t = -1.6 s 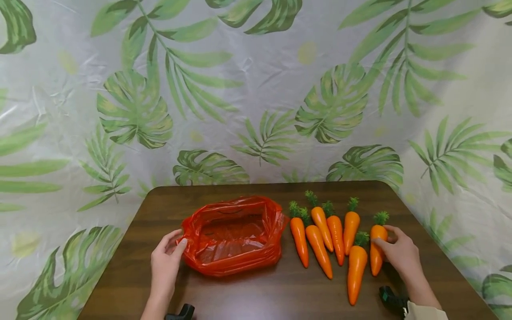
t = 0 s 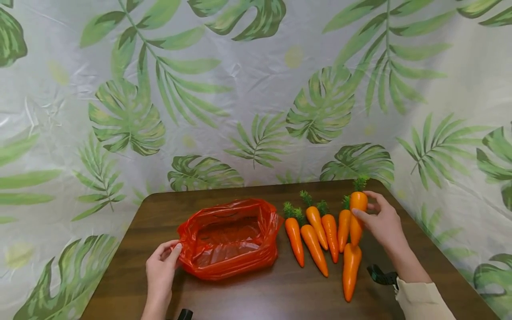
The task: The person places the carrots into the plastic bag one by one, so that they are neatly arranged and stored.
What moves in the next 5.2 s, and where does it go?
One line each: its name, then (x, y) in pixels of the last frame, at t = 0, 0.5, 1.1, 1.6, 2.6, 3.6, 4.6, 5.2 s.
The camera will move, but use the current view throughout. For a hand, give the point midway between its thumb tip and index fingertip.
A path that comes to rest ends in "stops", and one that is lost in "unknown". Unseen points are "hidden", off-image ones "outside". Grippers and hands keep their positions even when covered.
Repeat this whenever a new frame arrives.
orange toy carrot: (357, 216) (346, 211) (323, 197) (299, 194) (239, 203) (225, 215) (226, 234) (234, 232)
right hand: (360, 199) (350, 191) (326, 181) (302, 177) (239, 189) (226, 214) (229, 232) (227, 224)

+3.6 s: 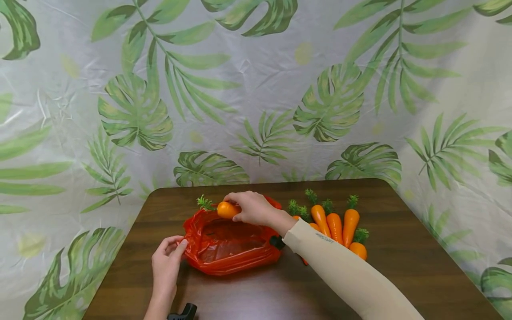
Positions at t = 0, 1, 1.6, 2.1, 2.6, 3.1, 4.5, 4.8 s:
orange toy carrot: (231, 212) (232, 231) (240, 229) stops
right hand: (232, 210) (234, 229) (232, 220) (238, 207) (249, 194) (266, 186) (334, 205) (342, 215)

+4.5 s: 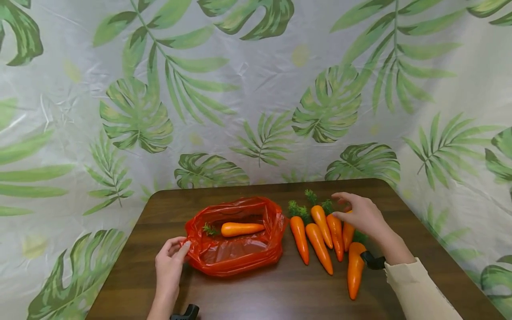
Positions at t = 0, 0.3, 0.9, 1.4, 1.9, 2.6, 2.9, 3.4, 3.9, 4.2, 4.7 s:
orange toy carrot: (355, 269) (355, 269) (355, 269) (355, 269) (353, 270) (355, 270) (357, 267) (358, 263) (353, 256) (343, 248) (328, 237)
right hand: (333, 205) (341, 214) (351, 233) (352, 241) (354, 244) (357, 242) (361, 239) (361, 233) (357, 223) (353, 217) (342, 209)

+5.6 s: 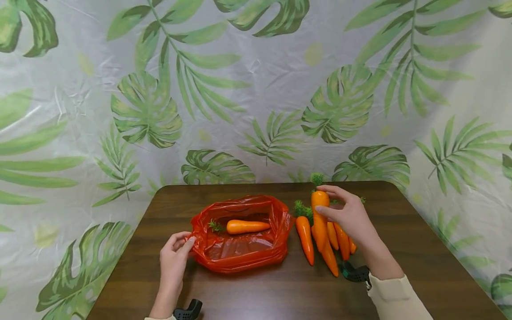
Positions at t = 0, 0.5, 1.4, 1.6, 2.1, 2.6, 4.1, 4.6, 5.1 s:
orange toy carrot: (320, 219) (302, 212) (261, 208) (253, 210) (238, 214) (235, 236) (246, 249) stops
right hand: (319, 196) (299, 192) (254, 192) (246, 197) (235, 214) (232, 235) (237, 230) (247, 218) (265, 210)

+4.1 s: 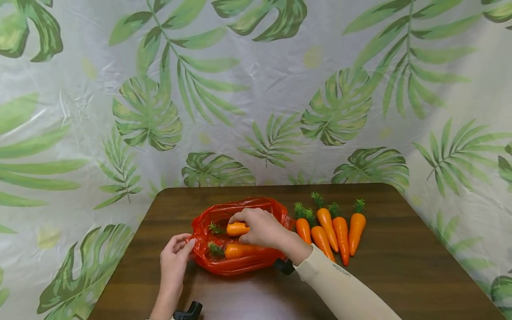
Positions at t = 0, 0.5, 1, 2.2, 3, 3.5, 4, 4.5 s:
right hand: (238, 232) (247, 220) (265, 212) (328, 217) (351, 218) (358, 217) stops

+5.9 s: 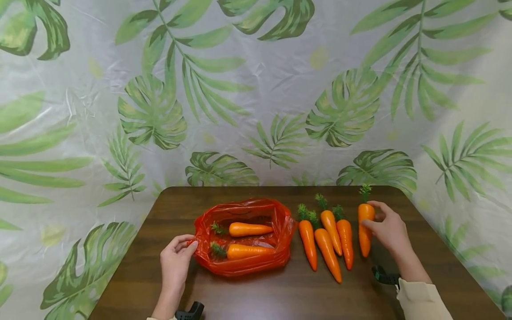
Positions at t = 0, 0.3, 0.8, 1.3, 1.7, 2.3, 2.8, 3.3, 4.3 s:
orange toy carrot: (366, 228) (365, 228) (358, 221) (344, 215) (332, 215) (309, 210) (278, 209) (257, 214) (242, 233)
right hand: (366, 211) (365, 208) (357, 200) (344, 193) (332, 191) (308, 187) (278, 190) (254, 200) (241, 230)

